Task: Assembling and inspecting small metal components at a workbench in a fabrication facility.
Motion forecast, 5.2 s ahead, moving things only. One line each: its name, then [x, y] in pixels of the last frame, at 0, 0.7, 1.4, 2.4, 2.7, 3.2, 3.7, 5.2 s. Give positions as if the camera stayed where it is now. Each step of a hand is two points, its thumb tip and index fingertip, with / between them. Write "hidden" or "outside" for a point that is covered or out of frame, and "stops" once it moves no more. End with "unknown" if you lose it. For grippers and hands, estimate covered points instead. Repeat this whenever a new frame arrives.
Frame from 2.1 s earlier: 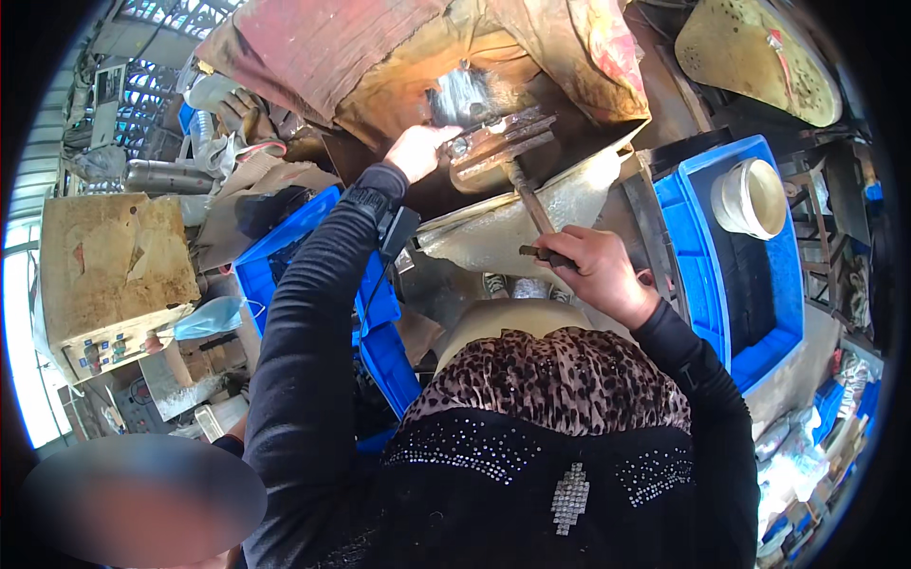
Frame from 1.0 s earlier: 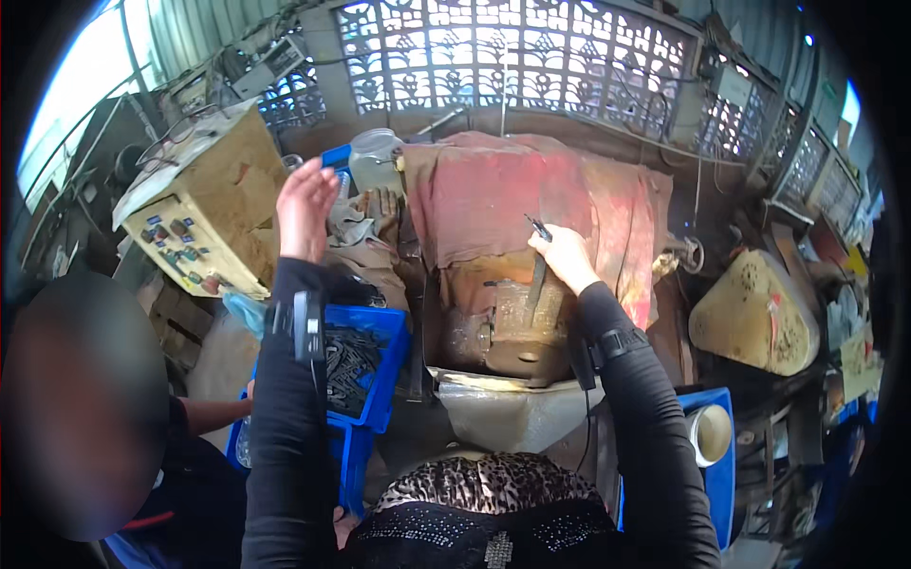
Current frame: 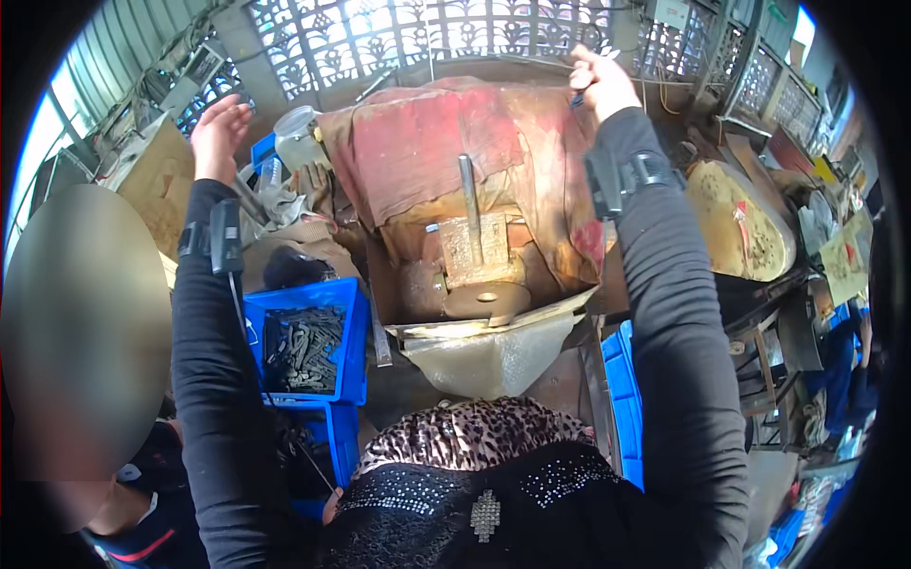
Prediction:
bunch of dark metal strips: [587, 83] [584, 45] [270, 267] [316, 243] [283, 266] [303, 235] [358, 213] hidden
left hand: [231, 110]/[234, 100] [252, 112]/[252, 101] [250, 102]/[252, 94] [281, 115]/[283, 105] [277, 125]/[278, 116] [296, 114]/[301, 105] [311, 73]/[314, 60] [203, 9]/outside
right hand: [569, 47]/[572, 57] [576, 29]/[579, 39] [256, 307]/[259, 300] [255, 304]/[270, 313] [263, 287]/[281, 269] [276, 256]/[301, 245] [310, 245]/[314, 251] [280, 279]/[280, 279]

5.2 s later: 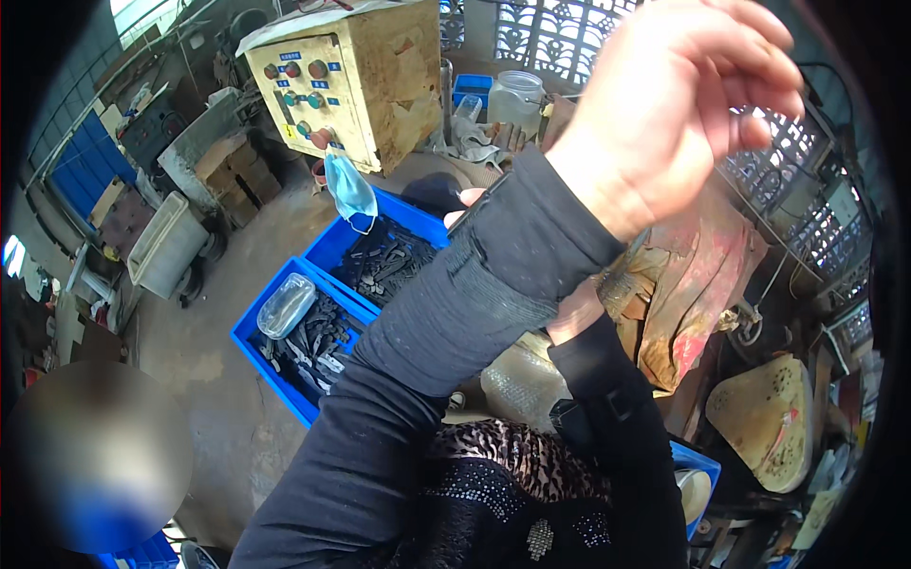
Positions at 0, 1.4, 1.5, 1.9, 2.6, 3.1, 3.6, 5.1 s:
hinged metal fixture with lever handle: [610, 290] [610, 290] [610, 290] [610, 290] [610, 290] [610, 290] [610, 290] [593, 281]
bunch of dark metal strips: hidden [671, 279] [693, 299] [681, 276] hidden hidden [684, 263] [629, 213]
left hand: [754, 36]/[770, 31] [578, 168]/[581, 172] [538, 222]/[536, 221] [550, 300]/[550, 295] [587, 291]/[589, 295] [607, 248]/[614, 251] [560, 279]/[558, 279] [525, 289]/[527, 291]
right hand: [497, 203]/[495, 203] [647, 283]/[640, 282] [668, 293]/[669, 294] [663, 272]/[669, 275] [498, 291]/[491, 270] [505, 290]/[502, 279] [666, 257]/[679, 252] [624, 223]/[627, 229]

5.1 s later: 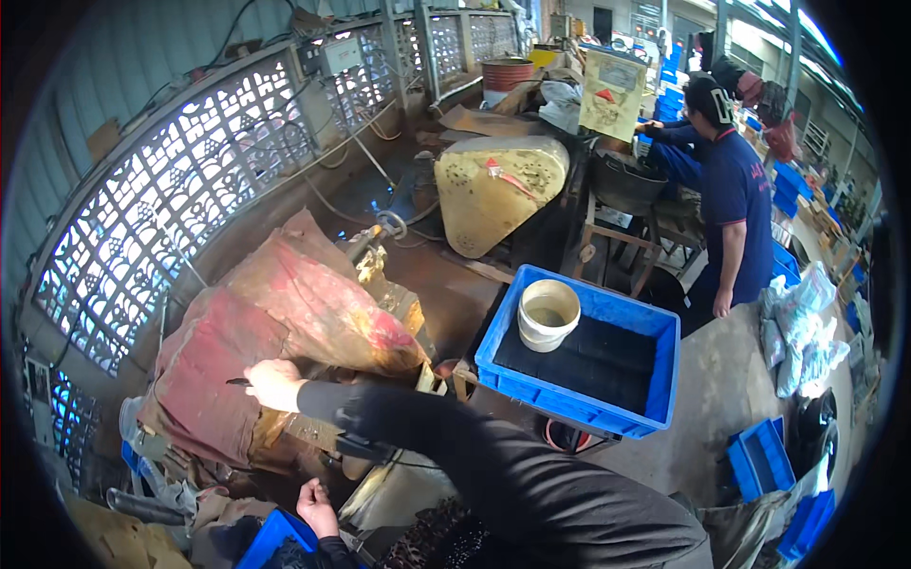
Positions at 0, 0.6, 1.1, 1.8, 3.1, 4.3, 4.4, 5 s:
hinged metal fixture with lever handle: [307, 428] [352, 442] [358, 441] stops
bunch of dark metal strips: [245, 381] [398, 471] [412, 466] [388, 411] [343, 404] [392, 404] [401, 394] [392, 404]
flat dark metal strip: hidden [328, 438] [330, 440] [325, 439] [291, 553] hidden hidden hidden
left hand: [316, 485]/[318, 482] [306, 467]/[294, 453] [327, 462]/[324, 459] [332, 461]/[333, 464] [302, 560]/[300, 555] outside outside outside
right hand: [253, 391]/[259, 387] [399, 478]/[388, 466] [413, 479]/[404, 472] [366, 398]/[369, 406] [340, 411]/[336, 421] [389, 381]/[378, 413] [401, 375]/[391, 402] [385, 391]/[381, 411]

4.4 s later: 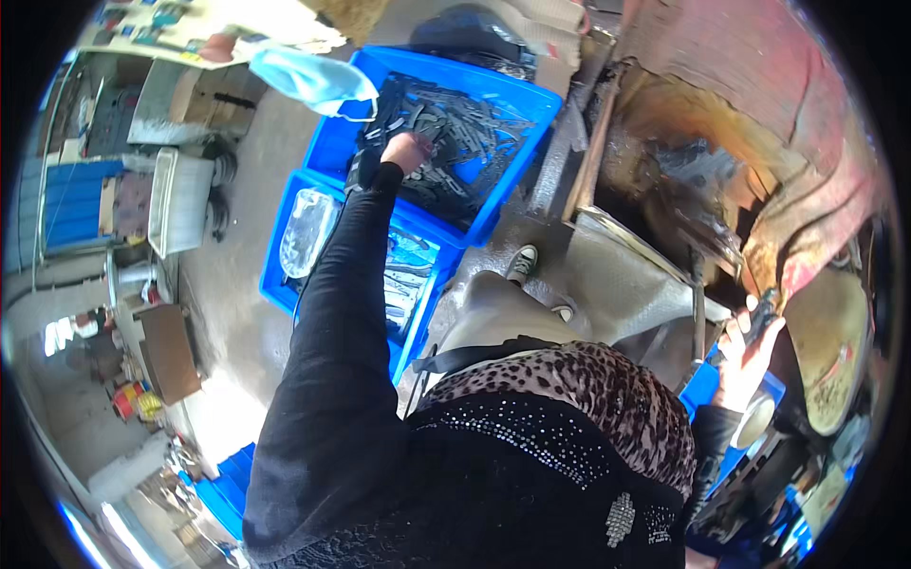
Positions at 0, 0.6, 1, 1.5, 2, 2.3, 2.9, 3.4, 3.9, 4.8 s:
bunch of dark metal strips: [762, 316] [760, 312] [760, 308] [759, 320] [770, 301] [772, 318] [767, 312] [689, 365] [673, 354] [671, 355]
flat dark metal strip: hidden hidden hidden hidden [484, 131] [735, 264] [719, 225] [690, 192] [689, 194] [694, 203]
left hand: [423, 151]/[428, 149] [432, 138]/[430, 131] [413, 133]/[411, 124] [433, 137]/[434, 125] [444, 124]/[441, 125] [711, 248]/[712, 241] [691, 207]/[701, 208] [658, 170]/[668, 169] [653, 176]/[671, 178] [662, 180]/[685, 187]
right hand: [781, 322]/[753, 299] [776, 310]/[748, 288] [783, 317]/[749, 288] [785, 328]/[750, 297] [760, 302]/[750, 276] [753, 314]/[752, 292] [758, 304]/[766, 285] [670, 368]/[691, 340] [665, 363]/[684, 336] [658, 371]/[683, 336]

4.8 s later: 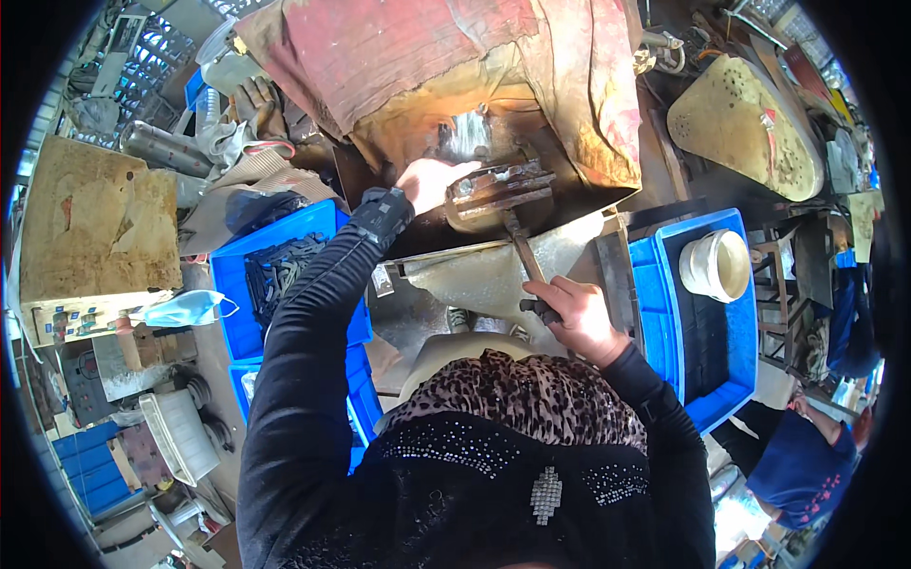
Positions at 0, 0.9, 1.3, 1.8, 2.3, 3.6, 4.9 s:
hinged metal fixture with lever handle: [505, 203] [501, 206] [505, 200] [505, 200] [505, 200] [505, 200] [482, 180]
bunch of dark metal strips: [541, 309] [532, 306] [541, 292] [519, 150] [507, 166] [509, 164] [526, 228]
left hand: [445, 183]/[470, 169] [437, 183]/[463, 171] [448, 186]/[472, 172] [445, 186]/[463, 165] [444, 188]/[470, 174] [460, 188]/[474, 176] [418, 238]/[415, 223]
right hand: [548, 327]/[531, 287] [542, 317]/[526, 287] [530, 307]/[530, 280] [525, 166]/[536, 160] [506, 177]/[509, 160] [510, 171]/[509, 163] [532, 246]/[524, 214]

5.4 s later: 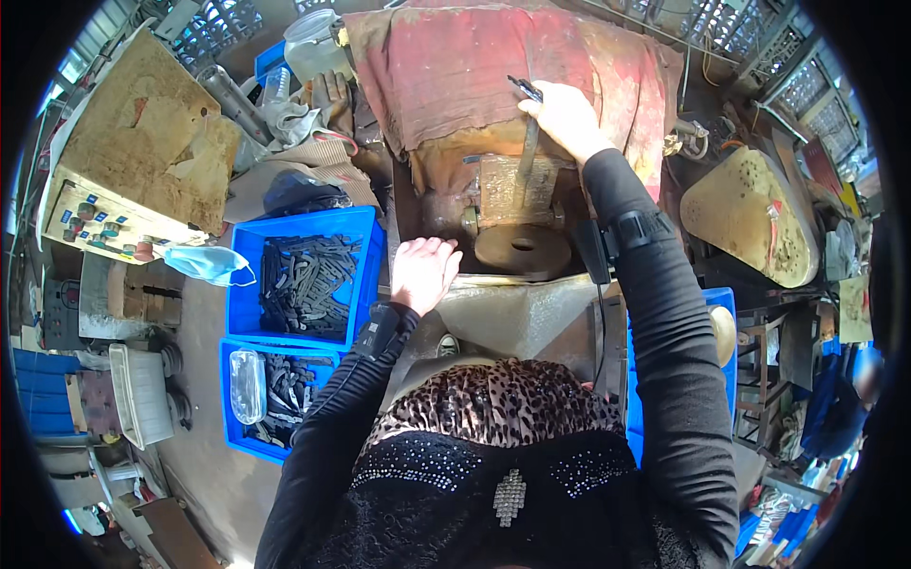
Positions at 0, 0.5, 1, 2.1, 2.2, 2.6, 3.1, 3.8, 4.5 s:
bunch of dark metal strips: [528, 90] [516, 78] [653, 96] [553, 254] [543, 254] [537, 242] [618, 275] [675, 423] [719, 388]
left hand: [457, 257]/[452, 245] [455, 259]/[451, 249] [448, 259]/[444, 251] [513, 247]/[517, 239] [536, 255]/[539, 249] [538, 238]/[538, 231] [546, 266]/[547, 257] [560, 272]/[566, 267] [703, 375]/[706, 367]
right hand: [522, 105]/[526, 96] [512, 94]/[520, 90] [625, 70]/[619, 81] [532, 264]/[535, 266] [520, 269]/[522, 266] [529, 270]/[531, 248] [621, 303]/[622, 284] [673, 428]/[673, 434] [720, 408]/[714, 396]

